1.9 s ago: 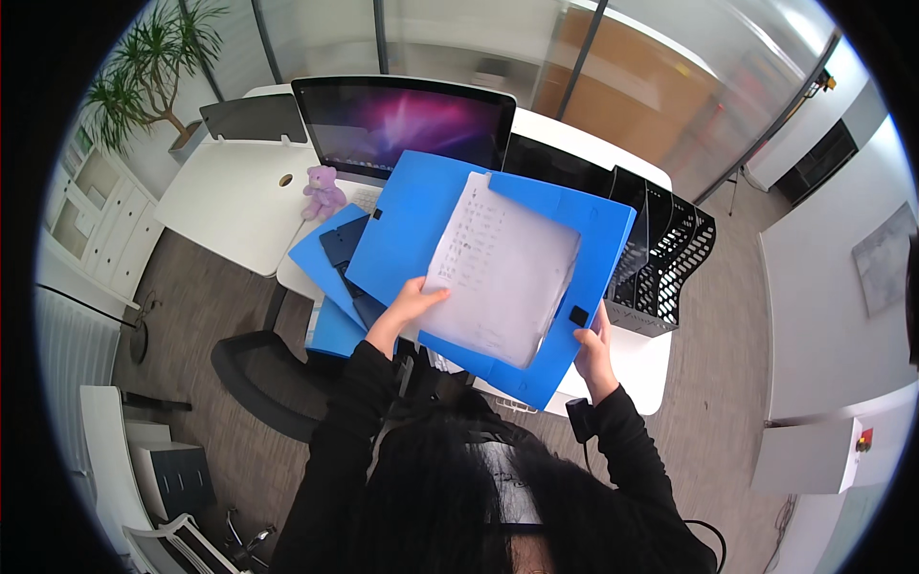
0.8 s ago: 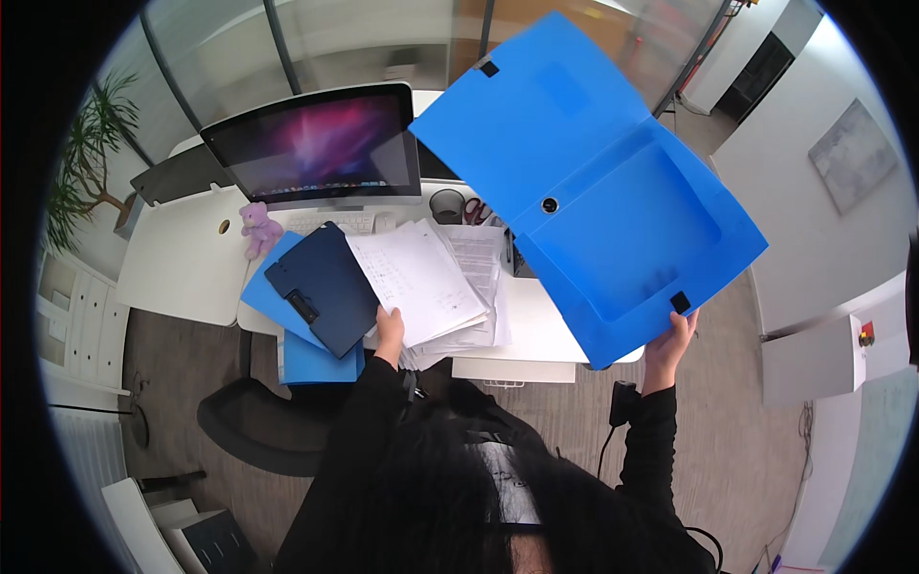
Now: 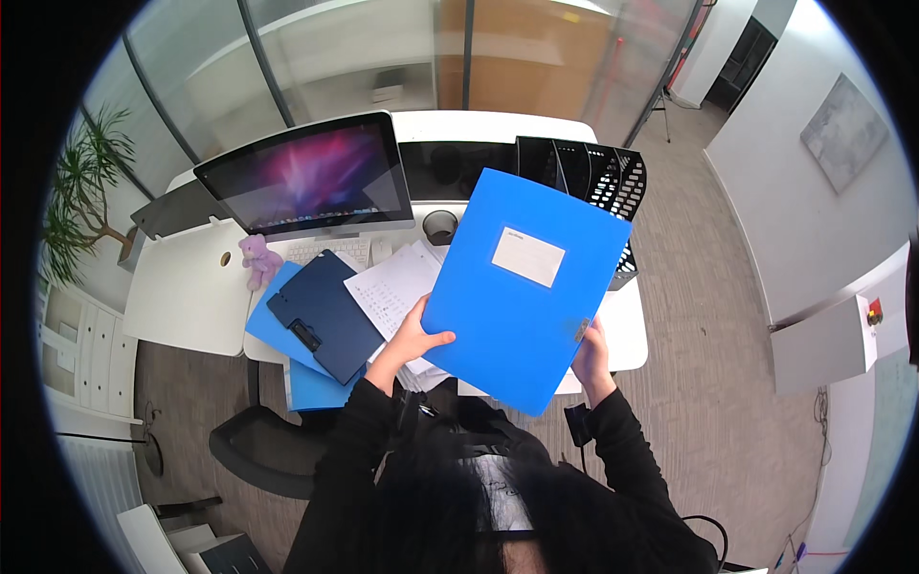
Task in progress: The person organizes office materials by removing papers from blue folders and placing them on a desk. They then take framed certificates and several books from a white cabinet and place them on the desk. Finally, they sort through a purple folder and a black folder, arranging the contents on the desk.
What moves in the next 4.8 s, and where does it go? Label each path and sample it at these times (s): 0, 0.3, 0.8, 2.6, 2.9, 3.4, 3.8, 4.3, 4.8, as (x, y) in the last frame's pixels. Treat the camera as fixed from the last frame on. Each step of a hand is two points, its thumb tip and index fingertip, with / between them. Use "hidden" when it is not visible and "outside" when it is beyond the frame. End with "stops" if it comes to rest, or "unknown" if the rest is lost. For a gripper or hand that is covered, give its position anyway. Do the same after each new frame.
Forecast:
blue box file with white label: (526, 287) (542, 289) (490, 301) (380, 352) (380, 352) hidden hidden hidden hidden
left hand: (455, 336)/(444, 293) (467, 328)/(456, 293) (387, 336)/(387, 326) outside outside (187, 558)/(186, 555) (131, 497)/(129, 494) (111, 445)/(111, 445) (98, 435)/(98, 434)
right hand: (586, 325)/(578, 298) (587, 325)/(588, 309) (542, 311)/(539, 300) (179, 509)/(179, 512) (156, 488)/(157, 491) (119, 461)/(121, 464) (95, 408)/(97, 411) (79, 351)/(80, 353) (67, 340)/(68, 341)

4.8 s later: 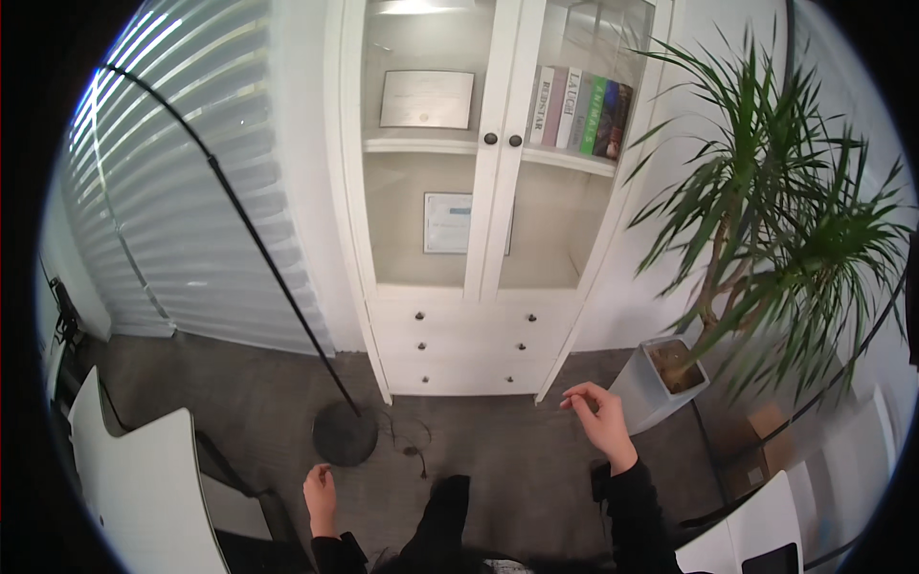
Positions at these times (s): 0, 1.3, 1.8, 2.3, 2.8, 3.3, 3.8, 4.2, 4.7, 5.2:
white glass cabinet door: (427, 138) (435, 134) (379, 160) (247, 206) (252, 190) (239, 200) stops
white glass cabinet door: (567, 148) (582, 160) (668, 201) (720, 245) (710, 232) (704, 255) stops
framed cream certificate with gold seal: (427, 99) (427, 99) (427, 99) (427, 99) (427, 99) (427, 99) (425, 108) (430, 110) (417, 79) (433, 148)
framed pale blue certificate: (459, 224) (459, 224) (459, 224) (459, 224) (459, 224) (459, 224) (463, 227) (467, 230) (470, 233) (497, 264)
left hand: (327, 474)/(327, 468) (499, 153)/(493, 143) (419, 195)/(405, 188) (224, 247)/(207, 234) (284, 225)/(250, 215) (407, 84)/(398, 67) (386, 98)/(366, 94) (386, 102)/(373, 102) (367, 69)/(359, 71) (336, 164)/(333, 162)
right hand: (577, 397)/(569, 397) (517, 170)/(524, 149) (611, 222)/(630, 209) (730, 274)/(747, 274) (676, 257)/(699, 247) (530, 241)/(536, 233) (520, 257)/(524, 256) (515, 255)/(518, 257) (511, 244)/(509, 247) (541, 293)/(540, 292)

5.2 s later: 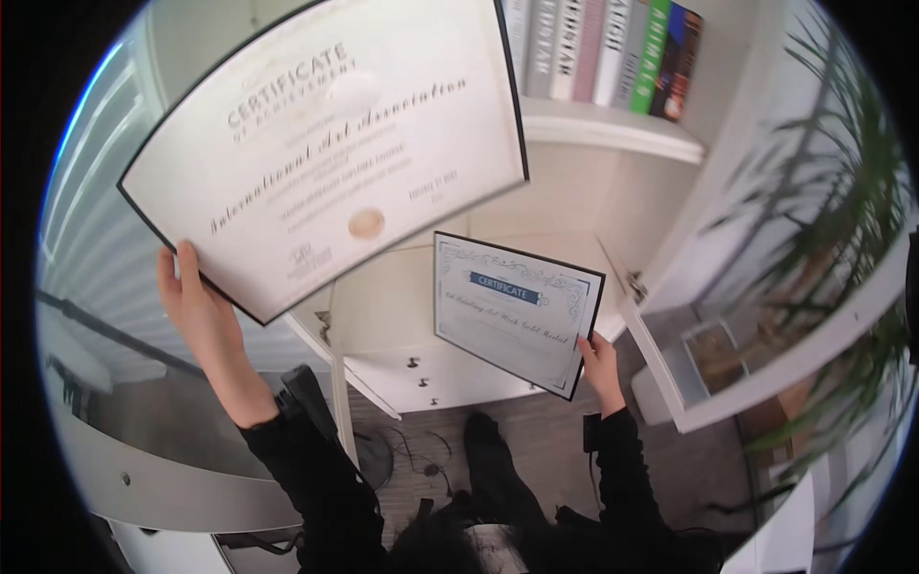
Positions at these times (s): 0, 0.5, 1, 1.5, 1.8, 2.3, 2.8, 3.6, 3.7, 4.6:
framed cream certificate with gold seal: (345, 151) (523, 404) (580, 419) (614, 505) (618, 513) (694, 559) (695, 539) stops
framed pale blue certificate: (514, 313) (656, 458) (665, 470) (663, 562) (658, 570) outside outside stops
white Sapiens and blue Home Book pair: (495, 36) (495, 36) (495, 36) (495, 36) (495, 36) (495, 36) (495, 36) (495, 36) (495, 36) (477, 47)
pair of grey and cream Redstar books: (553, 47) (553, 47) (553, 47) (553, 47) (553, 47) (553, 47) (553, 47) (553, 47) (553, 47) (504, 42)
left hand: (182, 243)/(185, 233) (439, 349)/(445, 338) (544, 352)/(545, 349) (592, 444)/(601, 428) (597, 458)/(605, 438) (562, 439)/(565, 424) (520, 371)/(519, 360) (451, 89)/(451, 80) (461, 64)/(459, 53) (484, 30)/(465, 21)
right hand: (581, 338)/(578, 331) (651, 486)/(639, 481) (646, 495)/(645, 490) (645, 568)/(640, 566) outside/(631, 573) outside (653, 514)/(653, 510) (564, 131)/(561, 130) (553, 87)/(551, 82) (494, 28)/(510, 12)

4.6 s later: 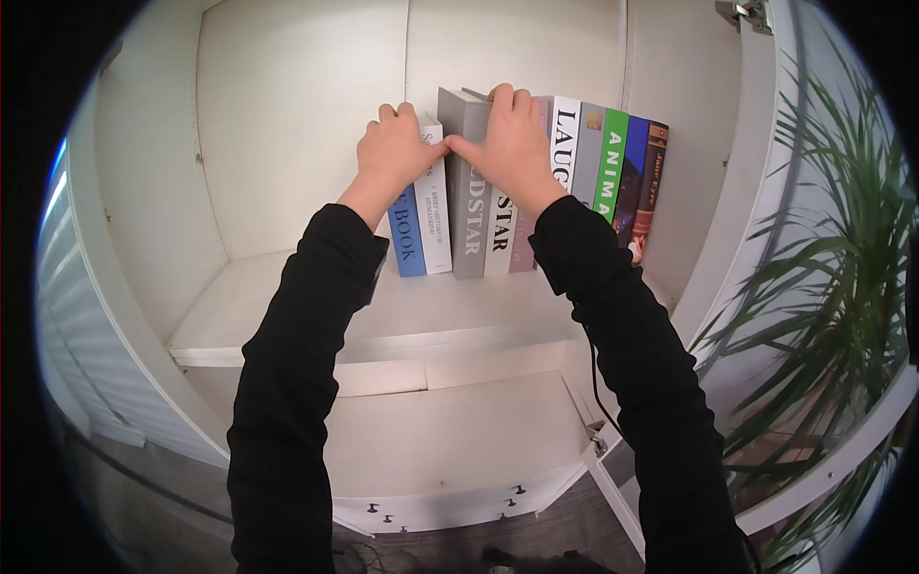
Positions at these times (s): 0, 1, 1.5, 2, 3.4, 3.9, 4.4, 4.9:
white Sapiens and blue Home Book pair: (419, 208) (354, 236) (335, 245) (333, 244) (559, 533) (529, 534) (540, 547) (559, 573)
pair of grey and cream Redstar books: (484, 194) (465, 175) (439, 178) (441, 182) outside outside outside outside
left hand: (442, 145)/(405, 125) (289, 218)/(268, 218) (264, 229)/(274, 242) (269, 225)/(280, 237) (541, 476)/(563, 459) (526, 480)/(539, 480) (531, 503)/(539, 507) (553, 543)/(564, 537)
right hand: (460, 144)/(497, 105) (485, 224)/(512, 152) (471, 230)/(498, 144) (484, 250)/(515, 156) outside outside outside outside

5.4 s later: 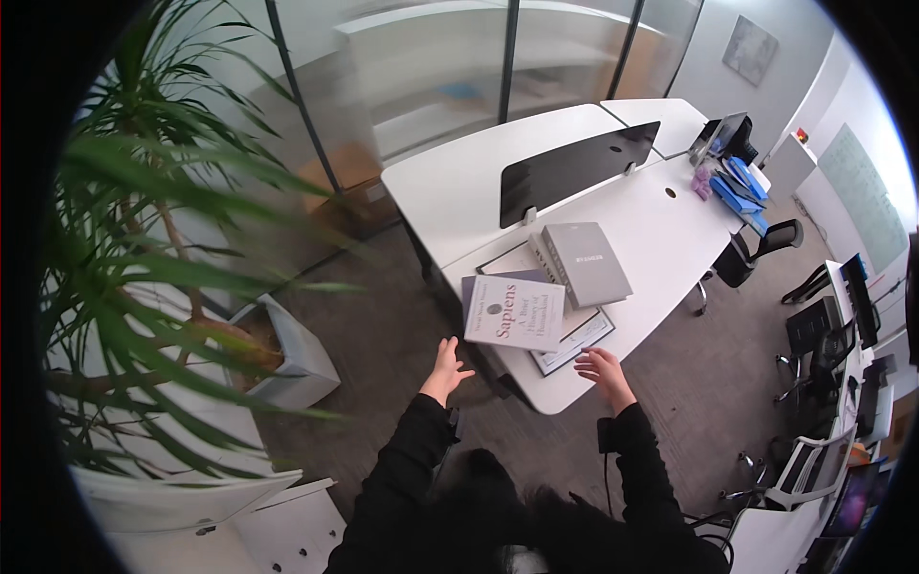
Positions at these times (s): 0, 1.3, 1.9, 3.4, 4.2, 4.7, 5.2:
white Sapiens and blue Home Book pair: (514, 311) (517, 287) (526, 289) stops
left hand: (456, 336)/(445, 338) (376, 513)/(382, 512) (366, 491)/(373, 486) unknown
right hand: (592, 353)/(583, 350) (511, 297)/(496, 298) (424, 382)/(419, 392) unknown

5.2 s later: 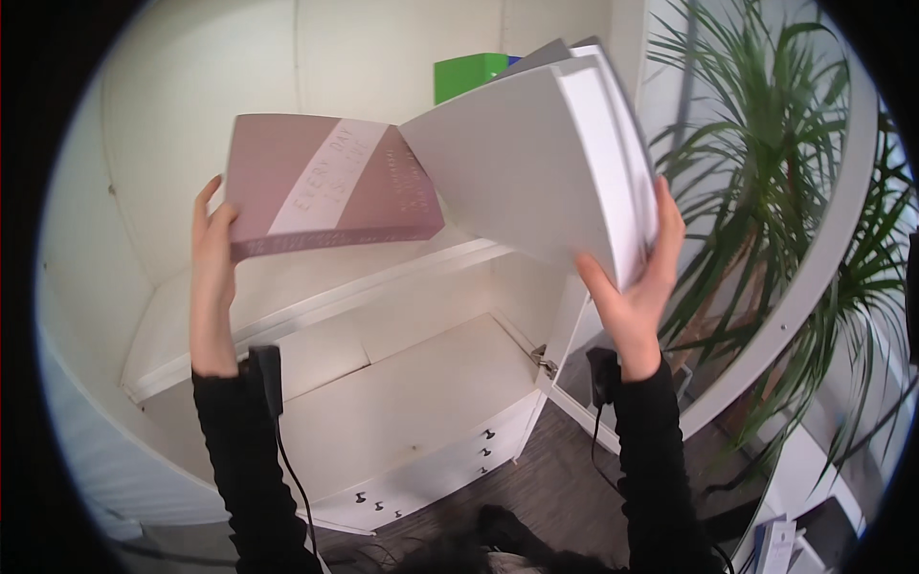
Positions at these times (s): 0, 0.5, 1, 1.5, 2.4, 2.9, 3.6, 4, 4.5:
pink book with white stripe: (333, 184) (473, 280) (716, 512) (752, 565) (785, 541) (785, 544) (792, 541) stops
white Laugh and grey Collins book pair: (531, 165) (710, 426) outside hidden hidden outside (814, 564) stops
left hand: (231, 206)/(223, 179) (311, 276)/(307, 222) (657, 471)/(678, 418) (720, 534)/(724, 520) (757, 524)/(756, 517) (748, 544)/(740, 538) (743, 543)/(731, 541) (687, 537)/(672, 529) (506, 564)/(499, 552)
right hand: (592, 255)/(659, 183) (747, 534)/(787, 474) outside unknown

